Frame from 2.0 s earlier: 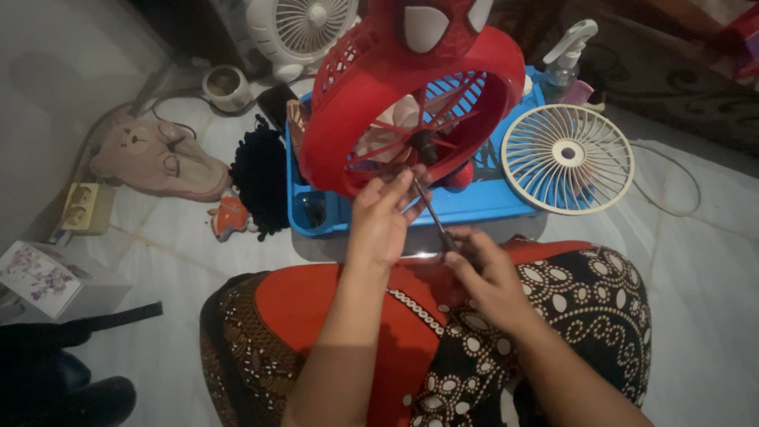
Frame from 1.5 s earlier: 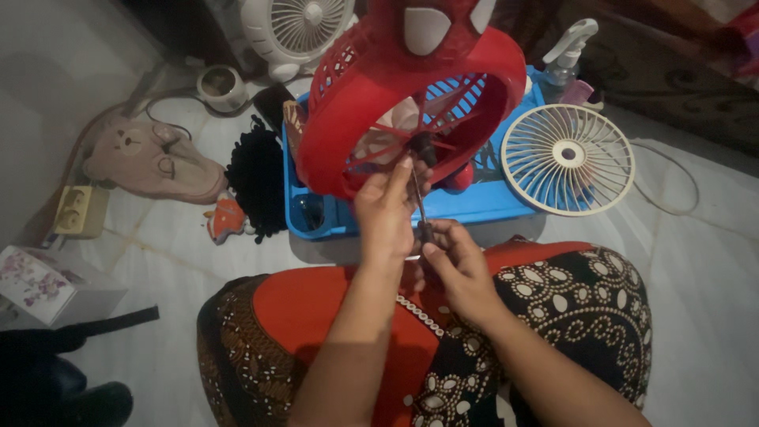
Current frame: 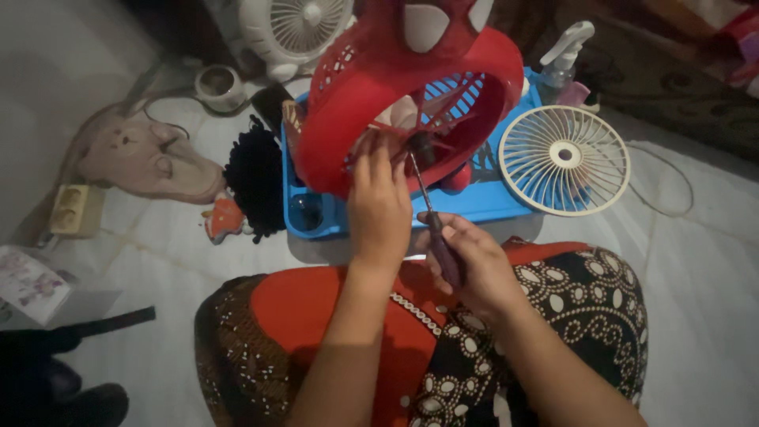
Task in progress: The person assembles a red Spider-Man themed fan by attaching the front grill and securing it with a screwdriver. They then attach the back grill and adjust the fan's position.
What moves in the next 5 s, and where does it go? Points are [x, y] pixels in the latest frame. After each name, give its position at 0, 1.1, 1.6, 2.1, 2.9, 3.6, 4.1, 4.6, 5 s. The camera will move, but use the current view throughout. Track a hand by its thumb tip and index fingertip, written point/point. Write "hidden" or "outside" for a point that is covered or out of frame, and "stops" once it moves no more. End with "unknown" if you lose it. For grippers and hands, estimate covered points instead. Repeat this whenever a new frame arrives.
purple-handled screwdriver: [433, 223] [451, 213] [445, 214] [461, 217] [452, 211] stops
left hand: [401, 166]/[383, 136] [398, 161]/[396, 140] [404, 160]/[397, 149] [403, 160]/[395, 139] stops
right hand: [449, 227]/[427, 221] [469, 210]/[451, 224] [455, 228]/[459, 227] [472, 229]/[472, 212] [454, 234]/[469, 218] [453, 226]/[461, 204] [458, 227]/[473, 215] [455, 226]/[482, 193] [452, 227]/[477, 194]

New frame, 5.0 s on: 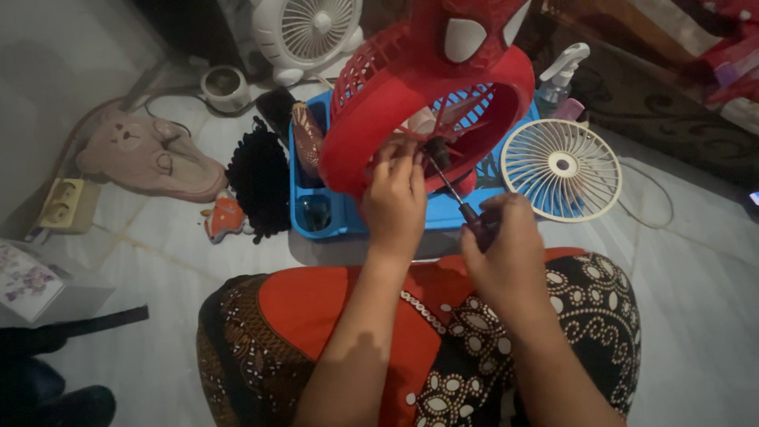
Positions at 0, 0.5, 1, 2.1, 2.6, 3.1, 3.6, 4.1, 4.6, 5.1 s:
purple-handled screwdriver: [466, 210] [465, 208] [463, 208] [467, 215] [462, 213] [469, 212] [488, 201] stops
left hand: [416, 160]/[413, 140] [411, 163]/[413, 139] [410, 163]/[412, 138] [449, 199]/[455, 183] [447, 199]/[458, 175] [411, 174]/[401, 141] [423, 176]/[406, 146] [427, 180]/[413, 151] stops
right hand: [466, 225]/[491, 195] [458, 223]/[492, 196] [466, 217]/[484, 185] [484, 207]/[464, 207] [469, 248]/[482, 241] [479, 240]/[492, 223] [502, 226]/[516, 207] [499, 223]/[543, 192] [514, 206]/[538, 176] [514, 210]/[545, 170]

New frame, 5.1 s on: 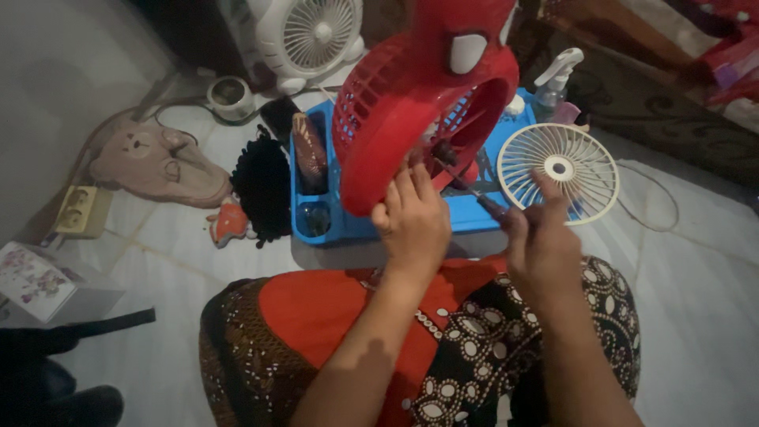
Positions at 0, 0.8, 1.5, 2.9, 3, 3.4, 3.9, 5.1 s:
left hand: [429, 187]/[412, 152] [424, 191]/[410, 152] [419, 194]/[408, 161] [423, 195]/[410, 163] [424, 199]/[411, 162] [422, 193]/[411, 156] [421, 192]/[409, 159] [411, 186]/[403, 152]
right hand: [514, 213]/[543, 174] [506, 212]/[536, 182] [509, 222]/[547, 190] [523, 229]/[555, 190] [525, 220]/[548, 184] [516, 229]/[554, 189] [499, 226]/[540, 186] [510, 217]/[510, 207]

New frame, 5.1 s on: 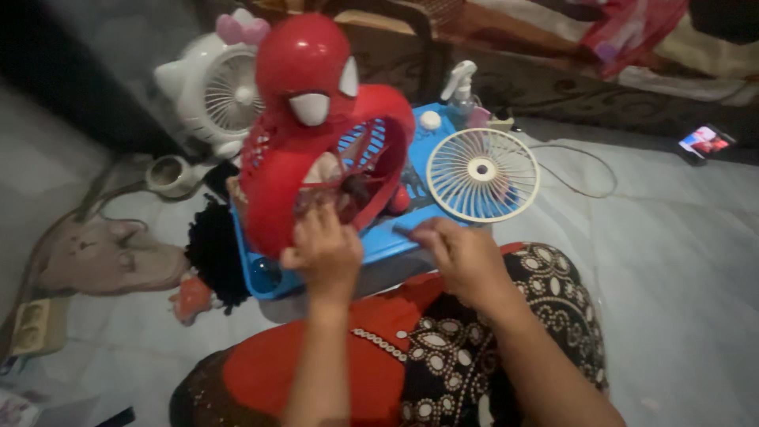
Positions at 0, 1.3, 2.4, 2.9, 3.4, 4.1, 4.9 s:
red Spider-Man fan: [326, 154] [333, 150] [312, 157] [309, 157] [308, 149] [324, 148] [320, 145]
purple-handled screwdriver: [403, 232] [452, 160] hidden hidden hidden [401, 175] [401, 175]
round cream fan grill: [483, 173] [337, 204] [350, 206] [347, 201] [350, 188] [341, 189] [338, 187]
left hand: [340, 225]/[323, 198] [311, 264]/[297, 244] [312, 247]/[272, 235] [307, 236]/[221, 234] [342, 203]/[238, 162] [333, 191]/[243, 144] [307, 219]/[214, 188]
right hand: [425, 234]/[426, 224] [447, 180]/[462, 178] [389, 199]/[406, 165] [389, 190]/[405, 162] [387, 182]/[407, 144] [358, 201]/[418, 118] [427, 126]/[437, 106]

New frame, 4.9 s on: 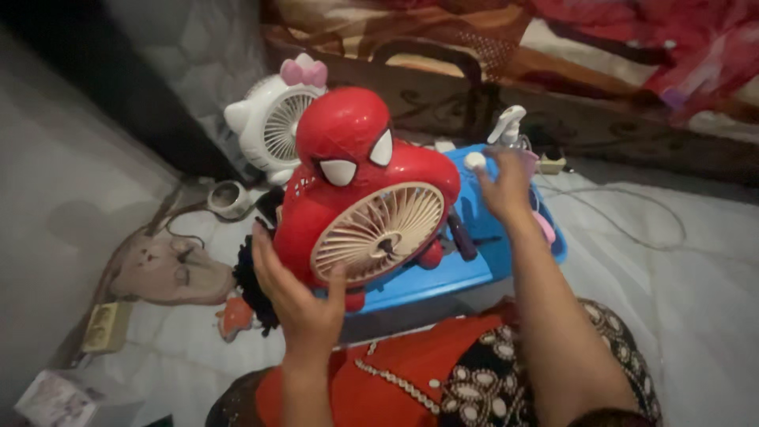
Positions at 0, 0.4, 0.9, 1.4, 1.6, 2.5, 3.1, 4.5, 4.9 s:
red Spider-Man fan: [365, 199] [359, 196] [359, 211] [355, 212] [358, 212] [358, 210] [358, 210] [378, 201] [377, 204]
round cream fan grill: [379, 235] [369, 233] [379, 247] [376, 251] [379, 250] [380, 245] [379, 246] [386, 235] [386, 238]
white fan center cap: [474, 161] [456, 196] [424, 257] [405, 249] [410, 247] [404, 246] [399, 251] stops
left hand: [348, 265]/[265, 235] [339, 263]/[265, 234] [348, 271]/[296, 242] [344, 272]/[293, 247] [346, 273]/[294, 246] [346, 271]/[293, 245] [347, 273]/[293, 245] [349, 149]/[366, 143] [345, 152]/[356, 139]
right hand: [473, 171]/[485, 151] [461, 173]/[465, 155] [413, 276]/[425, 245] [399, 265]/[413, 240] [417, 250]/[438, 217] [401, 265]/[427, 231] [398, 266]/[406, 238] [463, 204]/[467, 179] [461, 205]/[464, 178]

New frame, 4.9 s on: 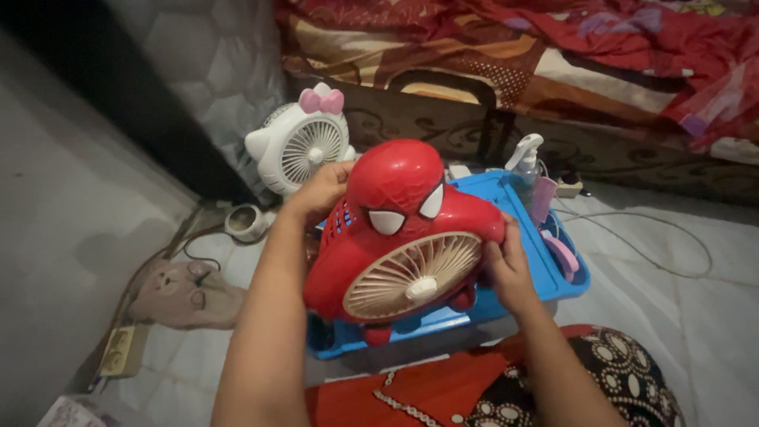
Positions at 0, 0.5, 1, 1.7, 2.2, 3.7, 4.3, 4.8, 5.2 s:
red Spider-Man fan: [403, 241] [402, 232] [403, 238] [403, 238] [403, 238] [366, 254] [367, 240] [362, 237] [359, 235]
purple-handled screwdriver: [469, 301] [469, 301] [469, 301] [469, 301] [469, 301] [473, 280] [531, 280] [487, 358] [445, 328]
round cream fan grill: [414, 276] [413, 271] [415, 275] [415, 275] [415, 275] [357, 289] hidden hidden hidden
white fan center cap: [422, 288] [418, 288] [421, 293] [421, 293] [421, 293] [351, 300] hidden hidden hidden
left hand: [368, 185]/[379, 171] [316, 310]/[313, 283] [317, 316]/[336, 289] [301, 342]/[292, 295] [310, 347]/[284, 321] [472, 377]/[378, 341] [375, 339]/[323, 280] stops
right hand: [487, 240]/[489, 212] [500, 239]/[491, 224] [488, 253]/[474, 251] [548, 247]/[523, 215] [555, 246]/[530, 219] [482, 278]/[499, 250] [562, 250]/[569, 237] [494, 283]/[508, 266] [466, 249]/[480, 238]

